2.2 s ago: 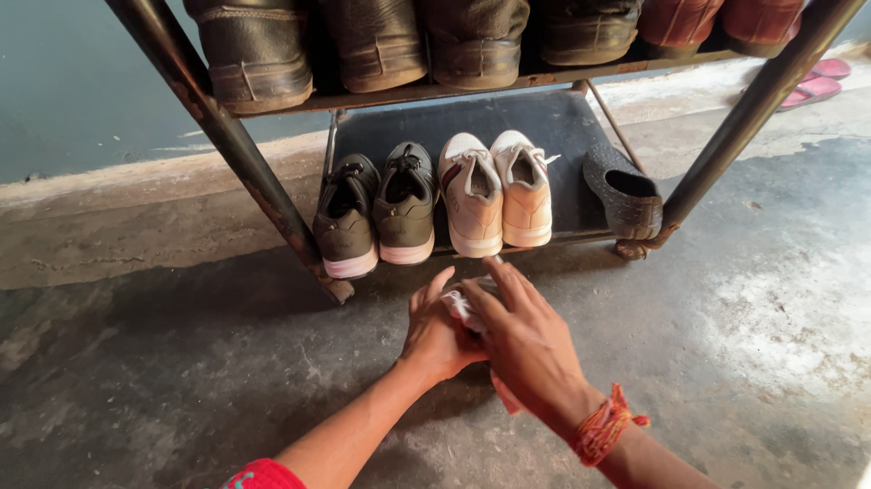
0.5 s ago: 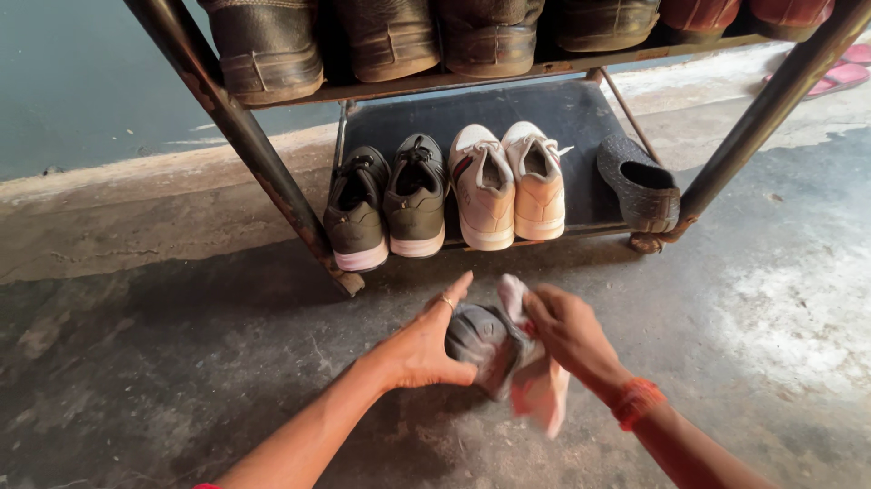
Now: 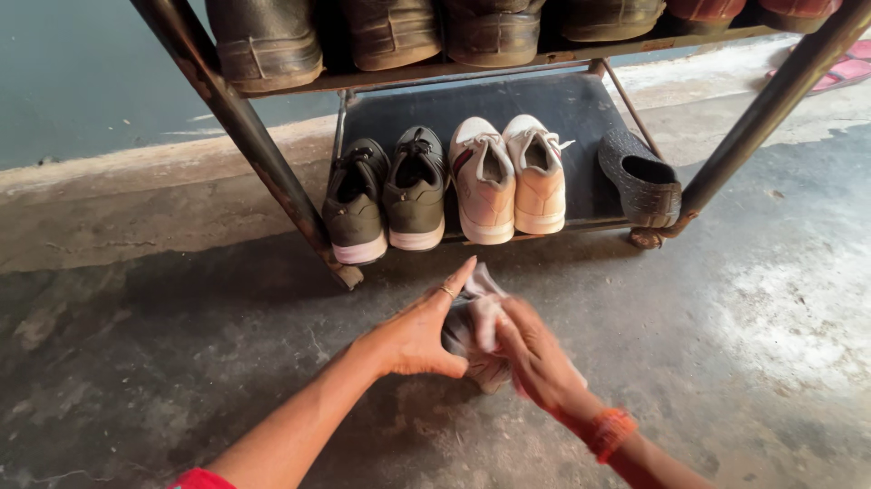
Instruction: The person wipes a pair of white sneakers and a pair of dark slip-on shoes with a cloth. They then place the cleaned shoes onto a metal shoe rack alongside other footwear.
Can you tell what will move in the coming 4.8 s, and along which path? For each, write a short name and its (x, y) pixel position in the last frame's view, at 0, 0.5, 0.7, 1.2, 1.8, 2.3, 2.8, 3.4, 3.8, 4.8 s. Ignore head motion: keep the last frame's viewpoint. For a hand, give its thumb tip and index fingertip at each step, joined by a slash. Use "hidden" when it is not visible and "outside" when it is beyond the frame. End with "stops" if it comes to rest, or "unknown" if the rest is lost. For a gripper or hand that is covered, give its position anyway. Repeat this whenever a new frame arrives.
dark gray knit slip-on shoe: (471, 342) (473, 351) (463, 351) (473, 348) (454, 327) (432, 314) (454, 328) (427, 313) (448, 329) (434, 319)
pale pink wiping cloth: (490, 319) (529, 381) (488, 306) (528, 372) (506, 316) (471, 304) (516, 338) (465, 294) (519, 288) (478, 303)
left hand: (460, 368)/(462, 252) (444, 377)/(460, 264) (436, 383)/(452, 272) (426, 368)/(459, 294) (445, 324)/(438, 315) (439, 315)/(413, 305) (438, 315)/(398, 304) (440, 317)/(411, 310) (428, 325)/(416, 309) (439, 319)/(415, 315)
right hand: (509, 323)/(501, 299) (517, 324)/(518, 316) (518, 332)/(510, 311) (527, 345)/(527, 333) (517, 338)/(520, 306) (491, 351)/(492, 325) (507, 329)/(512, 319) (488, 332)/(490, 311) (538, 301)/(544, 261) (486, 345)/(475, 314)

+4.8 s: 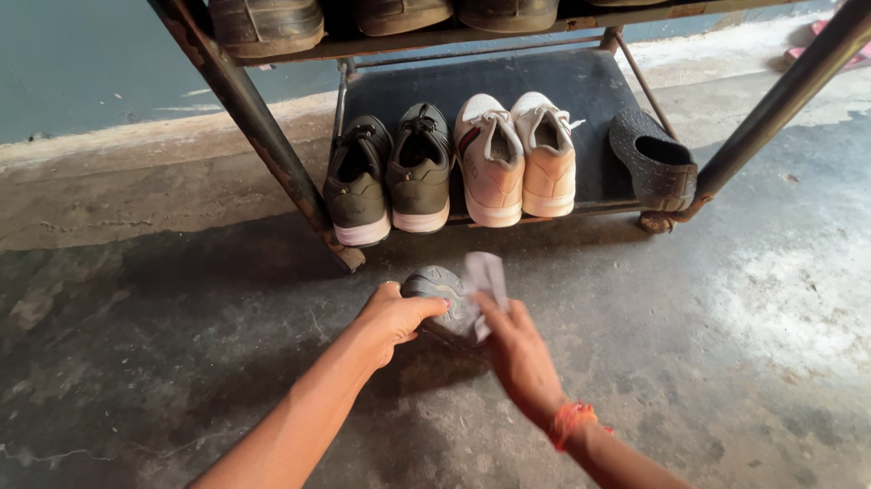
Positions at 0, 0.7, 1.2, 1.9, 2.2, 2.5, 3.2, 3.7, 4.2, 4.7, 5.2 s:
dark gray knit slip-on shoe: (441, 304) (464, 318) (483, 319) (482, 334) (475, 325) (489, 333) (487, 343) (470, 334) (463, 312) (462, 301) (468, 330)
pale pink wiping cloth: (486, 288) (511, 309) (545, 300) (529, 338) (513, 281) (522, 273) (523, 291) (527, 278) (539, 322) (540, 291) (531, 294)
left hand: (446, 303)/(421, 301) (455, 323)/(434, 283) (470, 329)/(460, 282) (483, 343)/(452, 276) (480, 355)/(472, 270) (488, 368)/(477, 247) (460, 377)/(509, 286) (448, 369)/(485, 276) (460, 310)/(433, 276) (442, 285)/(423, 323) (448, 304)/(437, 340)
right hand: (494, 331)/(483, 300) (514, 333)/(513, 286) (541, 320)/(536, 289) (540, 372)/(529, 316) (535, 330)/(531, 278) (548, 314)/(533, 275) (532, 320)/(518, 282) (529, 331)/(528, 286) (537, 365)/(536, 342) (539, 338)/(540, 299) (541, 327)/(525, 286)

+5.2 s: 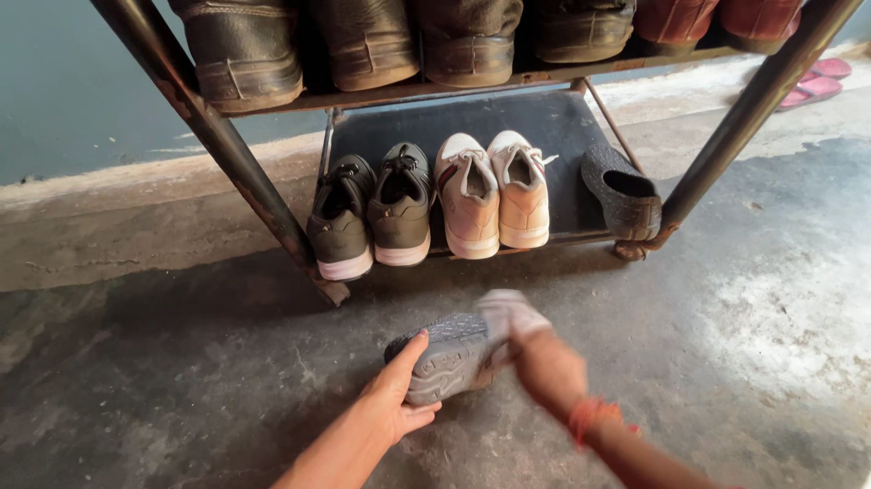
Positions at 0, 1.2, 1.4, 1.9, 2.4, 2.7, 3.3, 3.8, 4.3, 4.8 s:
dark gray knit slip-on shoe: (446, 356) (444, 336) (458, 324) (470, 350) stops
pale pink wiping cloth: (506, 321) (526, 366) (529, 392) (525, 371) stops
left hand: (424, 333)/(415, 368) (435, 333)/(412, 363) (470, 350)/(403, 333) (505, 302)/(470, 241) (473, 225)/(459, 196) (459, 223)/(455, 198) (356, 246)/(344, 208) (346, 234)/(345, 208) (355, 243)/(352, 205) (361, 246)/(351, 195)
right hand: (516, 354)/(500, 314) (523, 388)/(535, 387) (518, 424)/(533, 403) (524, 231)/(535, 166) (520, 215)/(525, 194) (513, 220)/(517, 196) (393, 243)/(399, 203) (391, 239)/(402, 206) (396, 243)/(406, 206) (391, 244)/(400, 202)

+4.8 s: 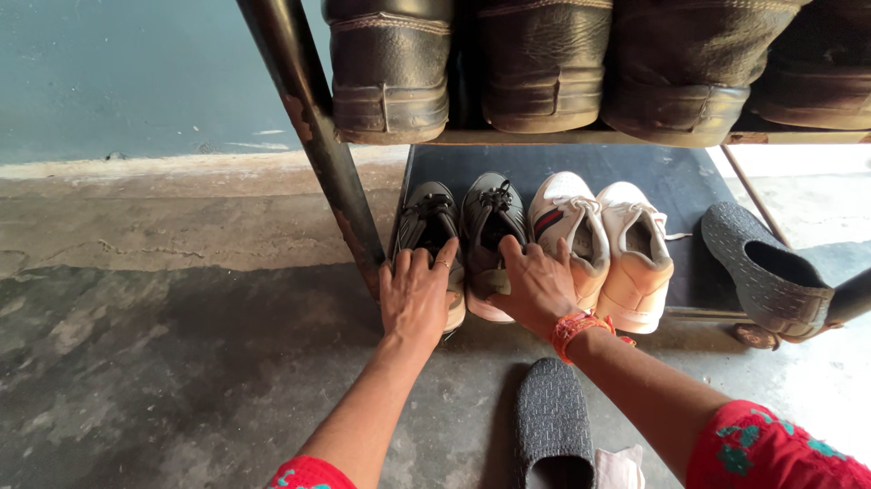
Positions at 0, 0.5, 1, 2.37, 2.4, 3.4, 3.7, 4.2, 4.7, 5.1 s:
white sneaker with dark red stripe: (570, 238) (570, 238) (570, 238) (568, 248) (567, 247) (589, 246) stops
left hand: (453, 296)/(452, 237) (453, 292)/(446, 233) (507, 279)/(510, 232) (587, 279)/(585, 243) (587, 282)/(585, 245) (571, 306)/(608, 257) (570, 304)/(603, 264) (573, 291)/(600, 257) (599, 305)/(623, 240) (598, 300)/(597, 233)
right hand: (488, 300)/(506, 253) (486, 300)/(506, 250) (542, 296)/(557, 228) (602, 293)/(636, 267) (601, 293)/(638, 269) (605, 292)/(669, 251) (613, 297)/(661, 252) (615, 297)/(657, 252) (610, 305)/(658, 259) (605, 309)/(665, 267)

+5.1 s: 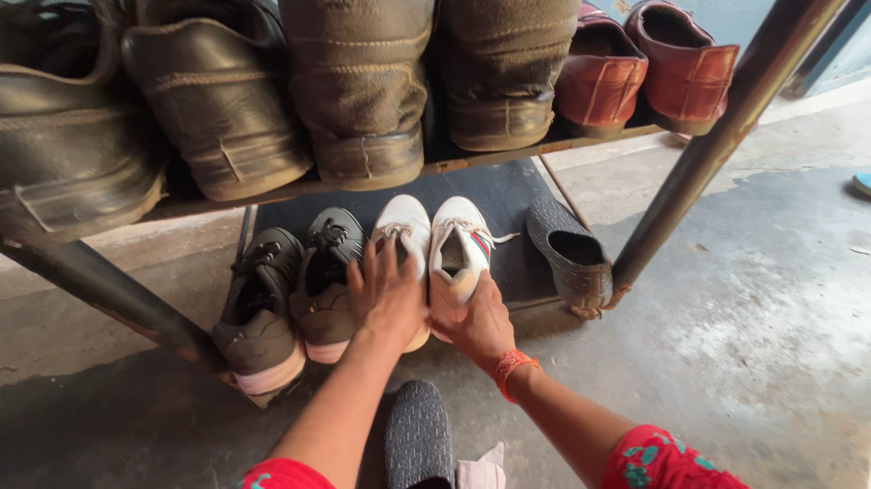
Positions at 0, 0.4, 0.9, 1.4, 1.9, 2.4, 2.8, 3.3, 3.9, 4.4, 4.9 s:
white sneaker with dark red stripe: (400, 261) (398, 261) (399, 260) (385, 269) (385, 269) (385, 269) (385, 269) (396, 271) (397, 270) (401, 276) (393, 297)
white sneaker with loose lace: (459, 258) (459, 258) (462, 257) (462, 263) (462, 263) (462, 263) (462, 263) (461, 258) (457, 259) (461, 260) (454, 282)
dark sneaker with pale pink sole: (261, 310) (261, 310) (261, 310) (258, 284) (264, 292) (253, 305) (254, 320) stops
left hand: (424, 310)/(412, 247) (417, 298)/(399, 289) (447, 290)/(408, 281) (292, 344)/(245, 294) (276, 334)/(262, 307) (284, 339)/(277, 315) (333, 327)/(317, 269) (421, 312)/(402, 276) (421, 310)/(403, 263) (457, 325)/(458, 266) (444, 425)/(442, 354)
right hand: (431, 318)/(480, 266) (445, 315)/(474, 267) (461, 316)/(482, 262) (388, 300)/(379, 241) (326, 330)/(340, 280) (349, 333)/(354, 273) (362, 314)/(373, 244) (455, 297)/(499, 253) (462, 306)/(494, 254) (477, 325)/(501, 266) (454, 402)/(467, 334)

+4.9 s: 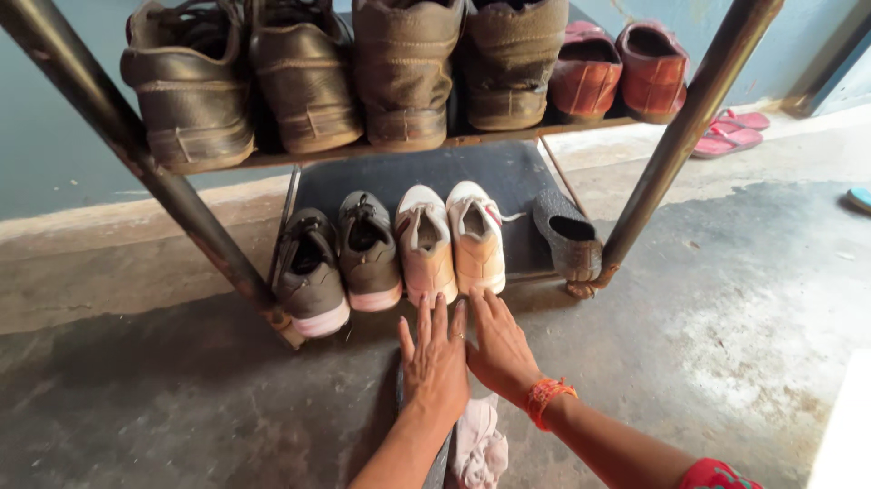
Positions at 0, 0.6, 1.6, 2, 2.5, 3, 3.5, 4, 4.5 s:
dark gray knit slip-on shoe: (433, 455) (433, 455) (407, 389) (432, 414) (440, 441) (427, 440) (442, 420) (434, 418) (446, 427)
pale pink wiping cloth: (479, 441) (479, 441) (445, 389) (467, 372) (495, 364) (458, 381) (505, 357) (456, 387) (503, 364)
left hand: (455, 360)/(456, 302) (425, 444)/(417, 385) (441, 450)/(431, 426) (433, 440)/(433, 432) (426, 432)/(418, 443) (415, 421)/(398, 429) (394, 462)/(391, 445) (391, 454)/(411, 435) (387, 474)/(383, 387)
right hand: (464, 342)/(477, 288) (435, 464)/(450, 384) (452, 389)/(451, 371) (466, 366)/(470, 363) (509, 398)/(493, 373) (490, 408)/(474, 389) (506, 397)/(500, 368) (486, 403)/(458, 390) (514, 391)/(502, 375)

